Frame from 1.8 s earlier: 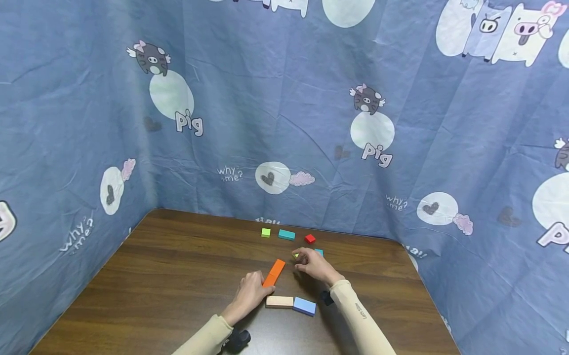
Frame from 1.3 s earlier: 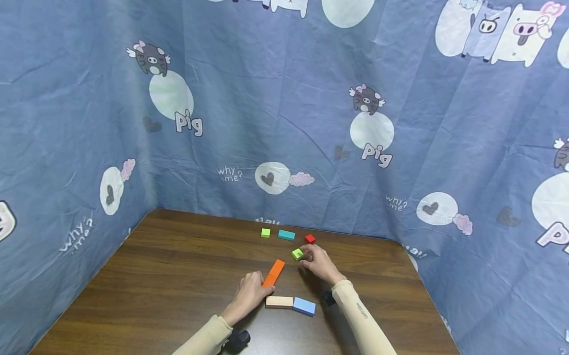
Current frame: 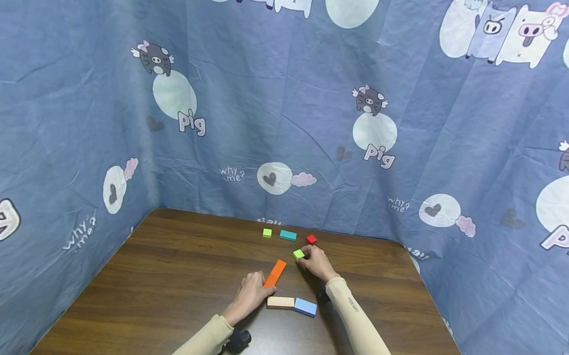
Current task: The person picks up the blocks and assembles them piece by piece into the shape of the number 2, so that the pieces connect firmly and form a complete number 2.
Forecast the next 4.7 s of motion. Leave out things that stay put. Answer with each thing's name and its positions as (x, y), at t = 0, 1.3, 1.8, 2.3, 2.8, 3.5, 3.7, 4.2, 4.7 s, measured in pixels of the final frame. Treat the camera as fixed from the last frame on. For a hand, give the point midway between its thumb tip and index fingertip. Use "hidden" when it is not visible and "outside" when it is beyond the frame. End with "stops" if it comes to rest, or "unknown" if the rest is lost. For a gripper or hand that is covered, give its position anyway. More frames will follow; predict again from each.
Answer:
small lime green block: (299, 254) (293, 257) (289, 257) stops
right hand: (291, 255) (286, 257) (283, 258) stops

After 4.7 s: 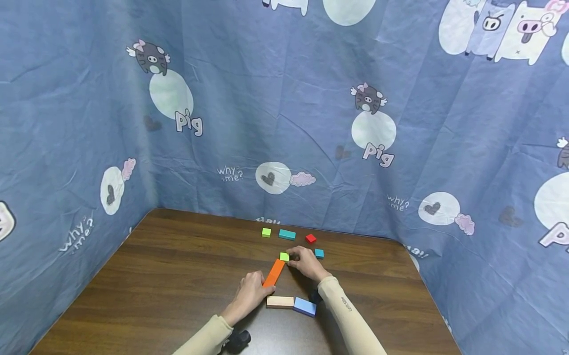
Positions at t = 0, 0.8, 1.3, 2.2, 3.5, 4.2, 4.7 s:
right hand: (278, 256) (283, 258) (290, 261) (311, 253) (311, 252) (308, 252) (304, 252)

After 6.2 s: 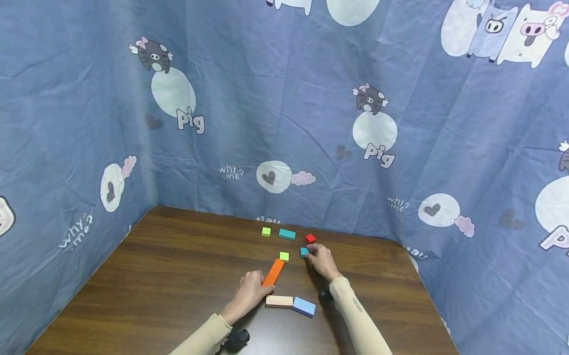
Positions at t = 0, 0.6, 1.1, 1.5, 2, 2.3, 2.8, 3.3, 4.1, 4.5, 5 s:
small teal block: (304, 252) (302, 251) (298, 248) (297, 249) (294, 247) (292, 247) (288, 246) stops
right hand: (298, 250) (295, 248) (291, 247) (291, 246) (288, 246) (287, 245) (282, 244) stops

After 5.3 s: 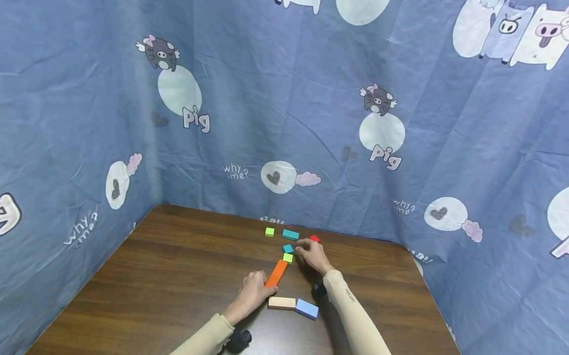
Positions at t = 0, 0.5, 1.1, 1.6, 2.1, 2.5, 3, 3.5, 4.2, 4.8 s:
small red block: (315, 239) (315, 239) (315, 239) (314, 239) (313, 239) (310, 242) (304, 244) (300, 242) (294, 239) (287, 240)
long teal block: (291, 235) (291, 235) (291, 235) (291, 235) (291, 235) (291, 235) (291, 235) (291, 235) (283, 233) (279, 231)
right hand: (288, 244) (298, 244) (308, 244) (308, 241) (307, 240) (305, 243) (299, 243) (295, 241) (289, 238) (281, 238)

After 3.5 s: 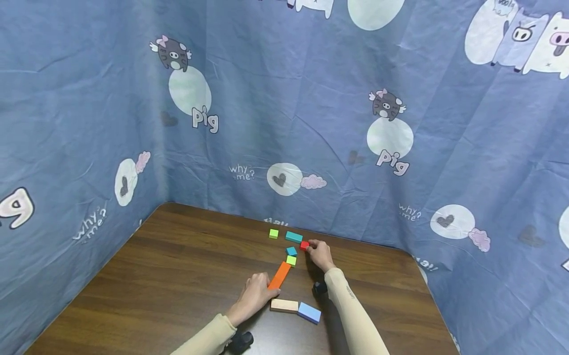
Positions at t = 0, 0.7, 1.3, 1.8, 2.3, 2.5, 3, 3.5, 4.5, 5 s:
small red block: (304, 245) (298, 242) (291, 243) stops
long teal block: (293, 237) (288, 235) (283, 233) stops
right hand: (299, 243) (293, 240) (285, 240) stops

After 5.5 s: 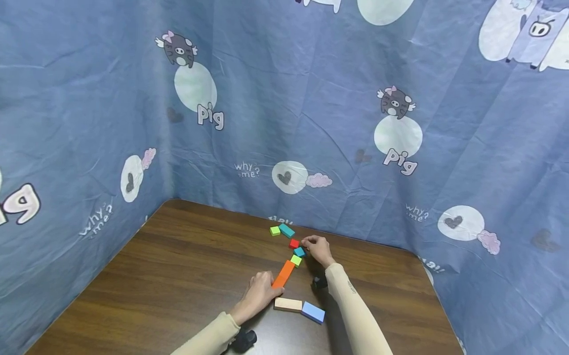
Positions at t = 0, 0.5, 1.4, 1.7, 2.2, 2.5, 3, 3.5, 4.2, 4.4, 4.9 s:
left hand: (270, 286) (270, 287) (271, 286) (273, 284) (268, 268) (270, 250) (276, 235) (271, 227) (277, 224) stops
right hand: (294, 241) (294, 247) (296, 254) (294, 250) stops

